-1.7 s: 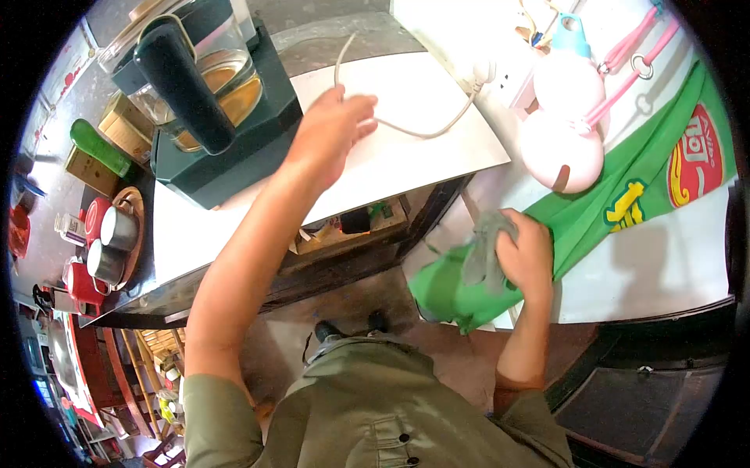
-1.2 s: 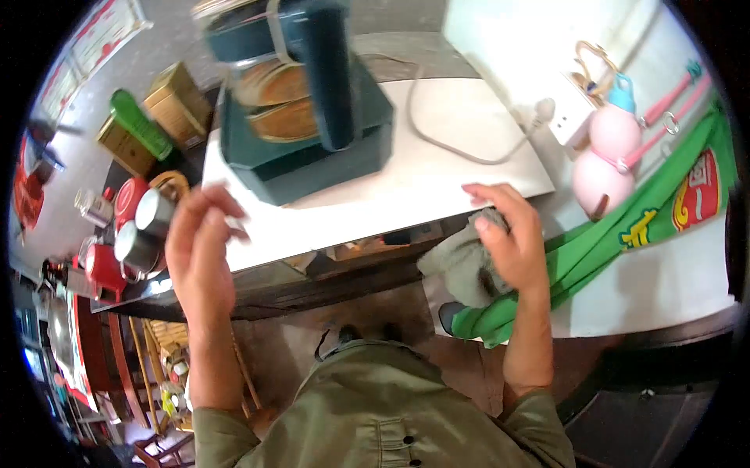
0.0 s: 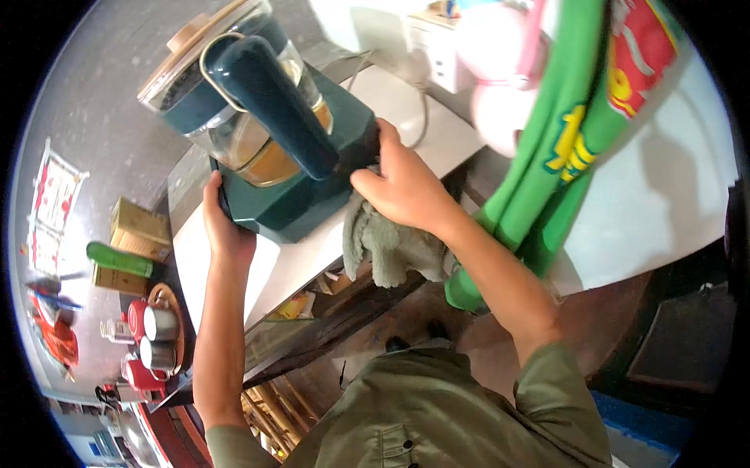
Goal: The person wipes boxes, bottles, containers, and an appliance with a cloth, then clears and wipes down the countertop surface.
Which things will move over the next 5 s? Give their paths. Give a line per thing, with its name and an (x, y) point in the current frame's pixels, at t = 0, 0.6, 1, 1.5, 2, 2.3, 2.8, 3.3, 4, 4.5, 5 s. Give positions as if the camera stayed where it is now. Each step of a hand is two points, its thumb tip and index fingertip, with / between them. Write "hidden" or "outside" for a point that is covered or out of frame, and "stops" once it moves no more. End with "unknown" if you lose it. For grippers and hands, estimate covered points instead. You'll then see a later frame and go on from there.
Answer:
dark green tea maker with glass kettle: (281, 150) (294, 97) (302, 82) (310, 75) (316, 78) (317, 82) (314, 73) (303, 74) stops
gray-green cloth: (390, 243) (389, 189) (386, 184) (386, 181) (390, 174) (386, 178) (379, 192) (310, 242) (234, 240) (224, 164) (217, 125)
left hand: (214, 173)/(233, 163) (240, 116)/(256, 111) (247, 102)/(267, 97) (255, 101)/(261, 105) (256, 104)/(263, 107) (260, 105)/(265, 112) (253, 111)/(266, 118) (283, 381)/(284, 359) (240, 340)/(214, 315) (243, 337)/(217, 312) (245, 338)/(220, 310)
right hand: (357, 173)/(376, 133) (367, 106)/(388, 78) (364, 104)/(387, 73) (365, 111)/(385, 78) (376, 95)/(382, 69) (377, 98)/(388, 72) (368, 135)/(378, 96) (296, 246)/(283, 215) (229, 279)/(213, 247) (209, 197)/(217, 154) (203, 147)/(210, 124)

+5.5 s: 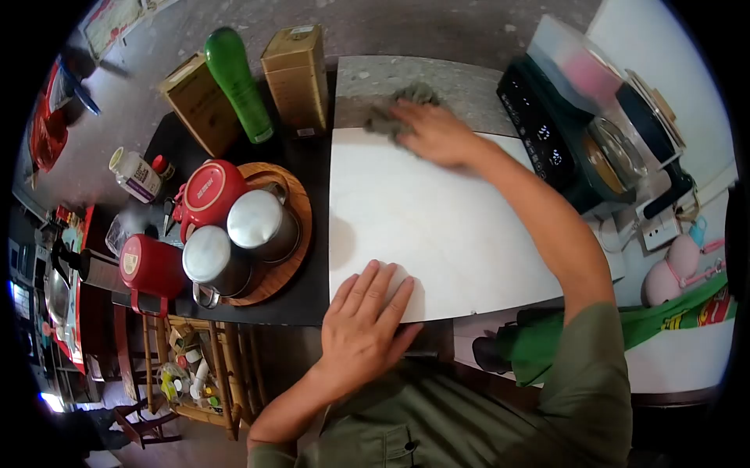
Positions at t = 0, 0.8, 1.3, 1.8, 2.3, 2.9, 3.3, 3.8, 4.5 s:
gray-green cloth: (404, 112) (548, 276) (555, 265) (554, 266) (556, 264) (557, 262) stops
gold box: (296, 82) (305, 87) (432, 32) (498, 49) stops
green bottle: (239, 85) (239, 85) (239, 85) (239, 85) (239, 85) (244, 93) (332, 27) (472, 38) (476, 36)
left hand: (412, 327)/(411, 281) (324, 56)/(290, 27) (434, 12)/outside (503, 39)/(502, 15) (443, 17)/outside (258, 46)/(237, 42) outside (486, 15)/outside (446, 12)/outside
right hand: (401, 138)/(394, 108) (552, 313)/(547, 282) (555, 305)/(556, 267) (556, 301)/(554, 270) (558, 298)/(555, 266) stops

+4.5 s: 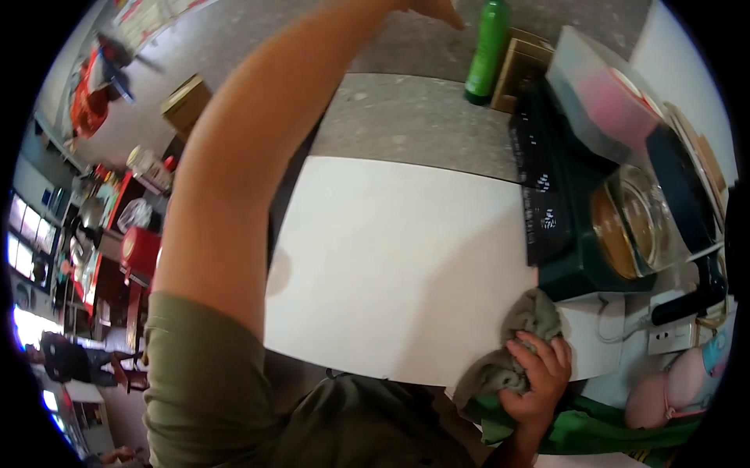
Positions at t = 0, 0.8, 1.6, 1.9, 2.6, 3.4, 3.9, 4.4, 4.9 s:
gray-green cloth: (516, 349) (513, 346) (512, 348) (500, 336) (463, 301) (455, 302) stops
brown cardboard box: (187, 105) (208, 109) (442, 60) stops
round wooden tray with three cups: (212, 249) (212, 249) (212, 249) (212, 249) (212, 249) (204, 252) (222, 222) (380, 169) (392, 160)
left hand: (448, 26)/(429, 0) (199, 90)/(194, 57) (447, 44)/(452, 8) unknown

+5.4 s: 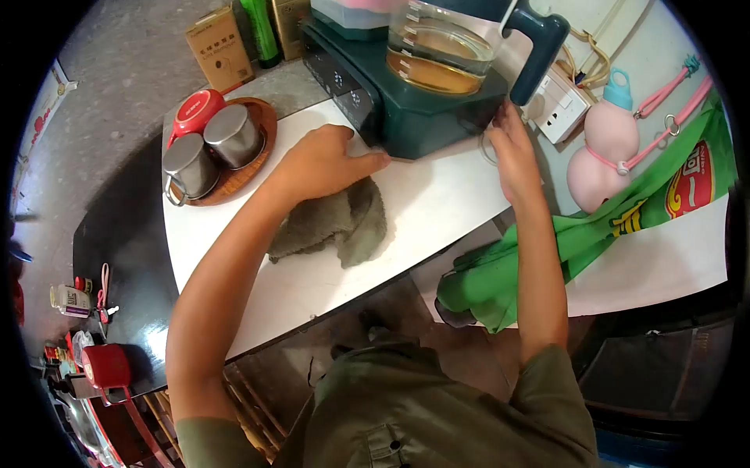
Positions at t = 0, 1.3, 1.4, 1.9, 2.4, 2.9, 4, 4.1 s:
gray-green cloth: (337, 225) (337, 225) (337, 225) (324, 210) (227, 277) (326, 217) (324, 221) (319, 218)
red lidded mug: (107, 366) (107, 366) (107, 366) (107, 366) (103, 367) (72, 198) (271, 73) (271, 73)
left hand: (380, 161)/(346, 138) (415, 171)/(340, 125) (413, 169)/(341, 124) (208, 362)/(164, 317) (105, 371)/(76, 371) (74, 224)/(45, 184) (161, 85)/(159, 78) (137, 132)/(136, 125)
right hand: (491, 126)/(498, 106) (490, 125)/(488, 100) (493, 123)/(492, 98) (334, 246)/(311, 201) (226, 331)/(190, 312) (308, 270)/(285, 236) (312, 262)/(291, 227) (315, 238)/(296, 214)

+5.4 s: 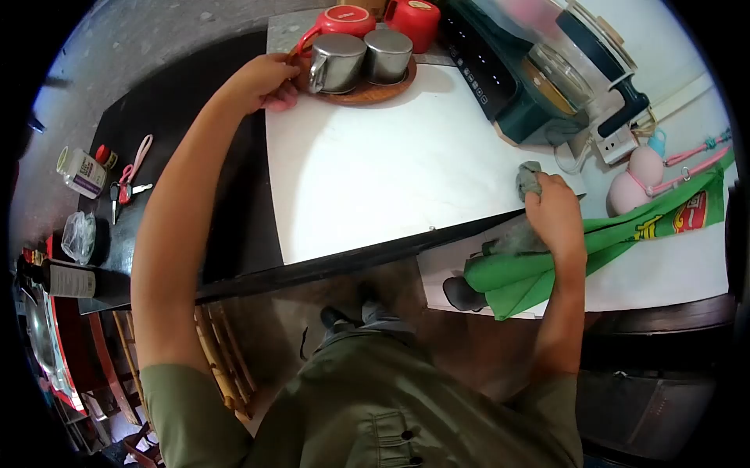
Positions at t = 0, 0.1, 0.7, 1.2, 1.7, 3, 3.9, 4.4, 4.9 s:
gray-green cloth: (527, 205) (526, 196) (421, 97) (418, 104) (536, 248) (474, 173) (460, 179) (538, 186) (466, 162)
round wooden tray with three cups: (354, 66) (357, 71) (344, 91) stops
left hand: (298, 68)/(304, 65) (300, 75)/(302, 72) (280, 98)/(274, 96) (279, 99)/(278, 94) (279, 97)/(280, 96) (380, 244)/(375, 203) stops
right hand: (531, 194)/(535, 171) (534, 188)/(538, 164) (420, 91)/(431, 72) (441, 81)/(443, 77) (549, 214)/(543, 212) (430, 117)/(436, 94) (433, 111)/(451, 99) (543, 186)/(544, 168) (422, 99)/(444, 85)

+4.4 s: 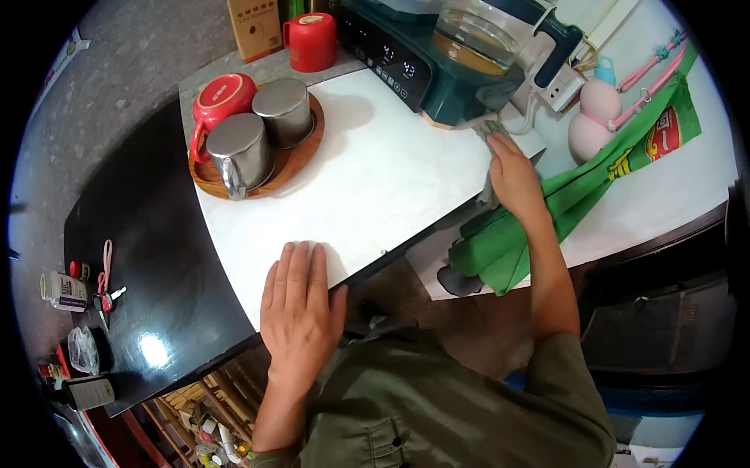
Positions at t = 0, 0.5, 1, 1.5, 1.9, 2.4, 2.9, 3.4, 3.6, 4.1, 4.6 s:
gray-green cloth: (492, 158) (410, 159) (417, 164) (487, 157) (420, 230) (262, 327) (174, 430) (121, 450) (171, 400) (130, 355) (135, 349)
round wooden tray with three cups: (257, 140) (257, 140) (257, 140) (258, 138) (272, 126) (252, 128) stops
spray bottle with white label: (87, 393) (87, 393) (87, 393) (87, 393) (87, 393) (87, 393) (87, 393) (83, 427) (91, 415) (164, 40) (216, 37)
left hand: (333, 291)/(318, 249) (335, 290)/(317, 249) (308, 297)/(296, 251) (238, 205)/(203, 170) (256, 197)/(217, 168) (288, 363)/(252, 306) (177, 454)/(168, 435) (133, 465)/(119, 445) (124, 428)/(115, 397) (143, 371)/(139, 365) (153, 365)/(145, 364)
right hand: (494, 160)/(490, 140) (338, 117)/(359, 92) (368, 150)/(364, 123) (494, 150)/(491, 152) (332, 267)/(339, 261) (196, 275)/(171, 277) (93, 423)/(62, 371) unknown

